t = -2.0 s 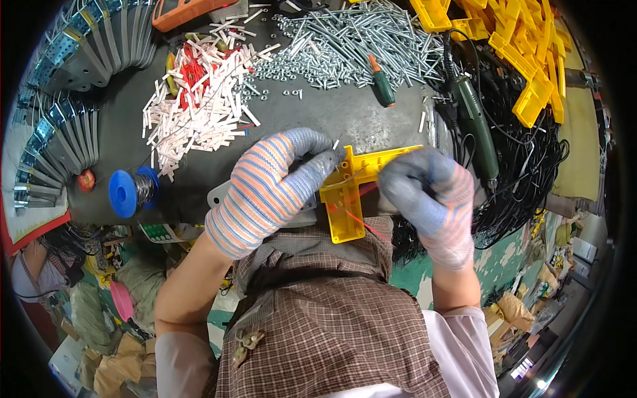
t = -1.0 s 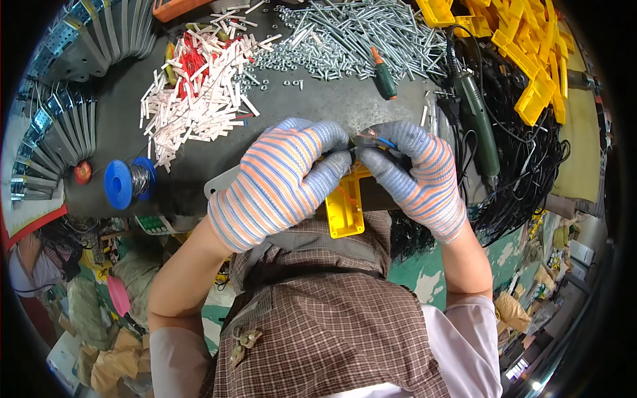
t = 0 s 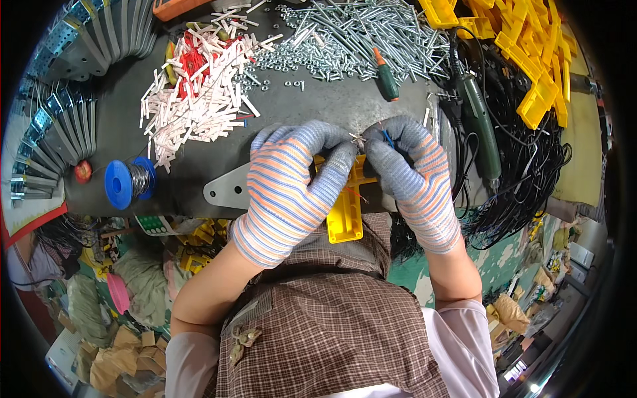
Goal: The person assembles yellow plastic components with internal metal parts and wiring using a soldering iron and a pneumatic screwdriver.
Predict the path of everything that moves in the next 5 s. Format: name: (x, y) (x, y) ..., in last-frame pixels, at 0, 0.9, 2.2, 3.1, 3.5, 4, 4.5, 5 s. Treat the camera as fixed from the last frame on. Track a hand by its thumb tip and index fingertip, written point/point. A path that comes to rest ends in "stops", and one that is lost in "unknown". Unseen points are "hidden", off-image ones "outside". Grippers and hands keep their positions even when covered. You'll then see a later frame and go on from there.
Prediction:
left hand: (351, 154)/(342, 145) (345, 162)/(351, 143) (354, 167)/(345, 154) (349, 145)/(342, 137) (351, 139)/(342, 131) (355, 185)/(355, 164) (349, 178)/(344, 162) (350, 181)/(346, 164)
right hand: (373, 148)/(367, 144) (372, 158)/(368, 157) (377, 170)/(373, 154) (464, 118)/(446, 104) (380, 180)/(380, 159) (379, 186)/(379, 170) (379, 182)/(374, 165) (384, 182)/(390, 163)

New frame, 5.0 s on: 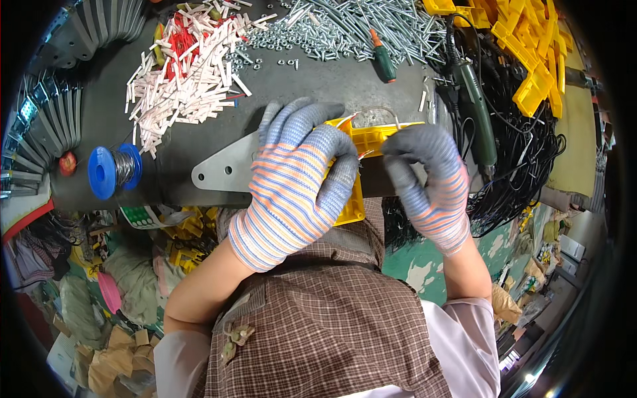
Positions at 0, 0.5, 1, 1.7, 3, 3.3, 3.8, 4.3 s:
left hand: (347, 163)/(343, 144) (340, 169)/(341, 148) (346, 170)/(348, 153) (344, 162)/(339, 145) (345, 162)/(343, 147) (363, 167)/(356, 152) (352, 168)/(355, 152) (360, 162)/(357, 150)
right hand: (383, 164)/(389, 143) (375, 175)/(363, 152) (378, 164)/(374, 148) (366, 162)/(369, 152) (370, 164)/(368, 148) (379, 178)/(379, 157) (374, 183)/(366, 161) (374, 183)/(371, 165)

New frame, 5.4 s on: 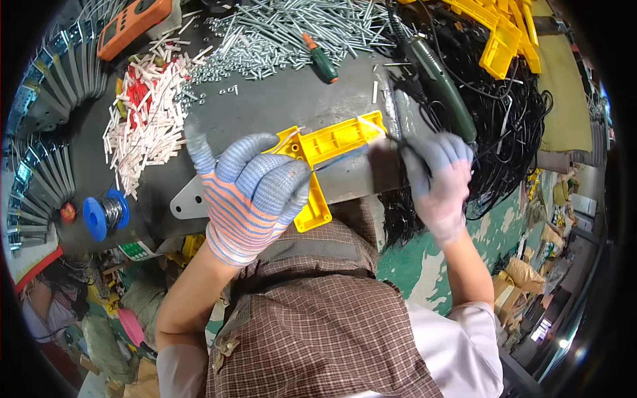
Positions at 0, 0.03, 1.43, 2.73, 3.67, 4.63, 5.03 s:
yellow plastic housing with metal plate and wires: (309, 164) (308, 164) (266, 168) stops
blue spool of solder wire: (105, 215) (105, 215) (105, 215) (82, 300) (76, 212) (78, 172) (78, 172)
black power cord: (400, 142) (397, 134) (397, 165) stops
left hand: (300, 174)/(299, 168) (299, 174)/(299, 169) (147, 225)/(106, 219) (64, 298)/(61, 243) (72, 205)/(52, 212) (190, 260)/(164, 229) (255, 305)/(252, 275)
right hand: (397, 163)/(400, 148) (397, 148)/(399, 134) (202, 73)/(192, 66) (472, 16)/(469, 10) (541, 99)/(538, 87) (562, 122)/(563, 108) (557, 107)/(554, 88)

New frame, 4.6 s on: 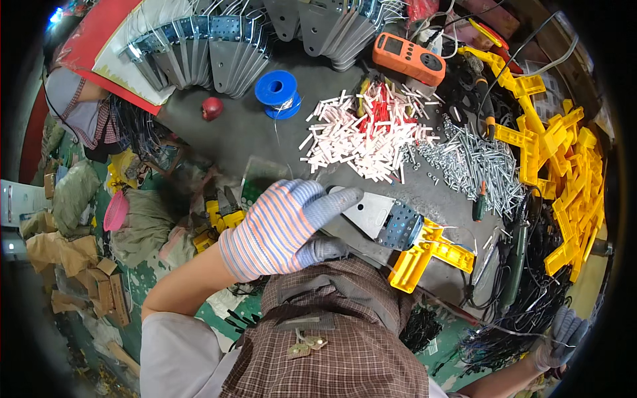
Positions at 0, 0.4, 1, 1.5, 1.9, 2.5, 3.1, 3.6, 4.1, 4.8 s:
black and orange soldering iron: (487, 111) (487, 111) (487, 111) (496, 120) (530, 273) (519, 271) (518, 271) (517, 292) stops
left hand: (339, 256)/(337, 218) (380, 317)/(386, 297) (397, 279)/(401, 258) (410, 241)/(411, 227) (424, 262)/(428, 254) (424, 260)/(432, 251) (429, 258)/(436, 248) (418, 279)/(430, 269) (419, 271)/(425, 262) (420, 271)/(428, 262)
right hand: (567, 322)/(574, 312) (569, 305)/(574, 292) (441, 278)/(435, 258) (490, 111)/(489, 92) (549, 284)/(554, 270) (532, 282)/(541, 272) (536, 284)/(542, 270) (534, 306)/(541, 288) (526, 304)/(540, 284) (536, 303)/(537, 292)

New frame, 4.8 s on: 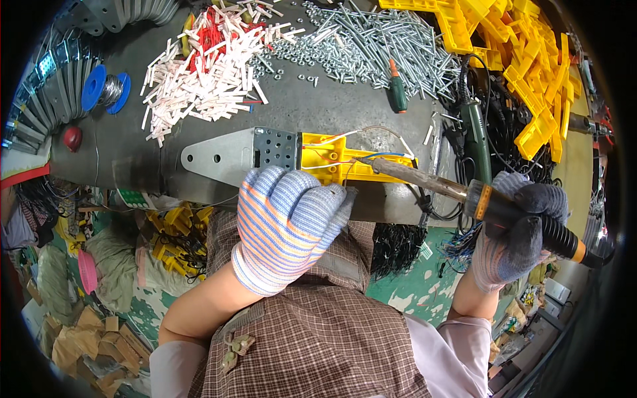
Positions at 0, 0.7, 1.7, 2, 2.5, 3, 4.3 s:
yellow plastic housing with metal plate and wires: (323, 162) (323, 162) (323, 162) (323, 162) (324, 180) (339, 182) (343, 177)
black and orange soldering iron: (490, 205) (532, 149) outside stops
black power cord: (424, 202) (424, 202) (424, 202) (418, 186) (422, 192) stops
left hand: (339, 206)/(339, 194) (161, 41)/(150, 36) (234, 110)/(240, 93) (296, 80)/(309, 64) (394, 183)/(377, 168) (356, 158)/(357, 147) (364, 185)/(365, 169)
right hand: (530, 217)/(526, 195) (550, 147)/(552, 136) (420, 53)/(425, 25) (410, 174)/(415, 154) (421, 187)/(430, 176) (408, 184)/(401, 181) (409, 196)/(420, 169)

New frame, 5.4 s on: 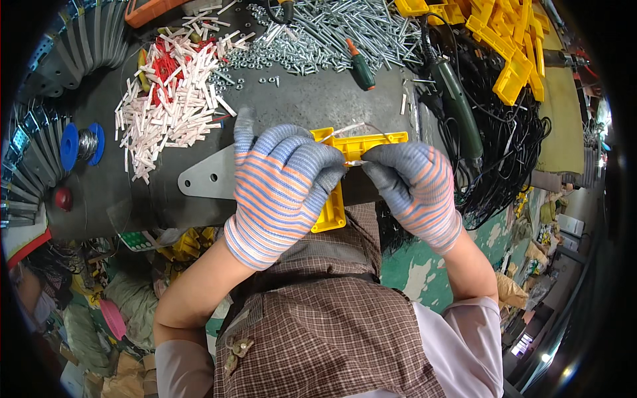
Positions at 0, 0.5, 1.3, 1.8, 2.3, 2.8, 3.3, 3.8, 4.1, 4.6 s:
green and orange screwdriver: (361, 69) (361, 69) (361, 69) (361, 69) (361, 69) (361, 69) (361, 69) (363, 63) (443, 102) (427, 172)
left hand: (334, 173)/(330, 162) (336, 172)/(333, 155) (335, 172)/(331, 156) (335, 176)/(332, 149) (340, 142)/(324, 135) (331, 141)/(326, 125) (324, 138)/(315, 118) (321, 133)/(308, 119) stops
right hand: (368, 170)/(369, 155) (358, 166)/(355, 147) (371, 175)/(374, 163) (364, 178)/(366, 163) (325, 179)/(337, 170) (346, 164)/(352, 155) (336, 176)/(342, 158) (357, 70)/(371, 54) (434, 108)/(429, 85) (430, 166)/(409, 153)

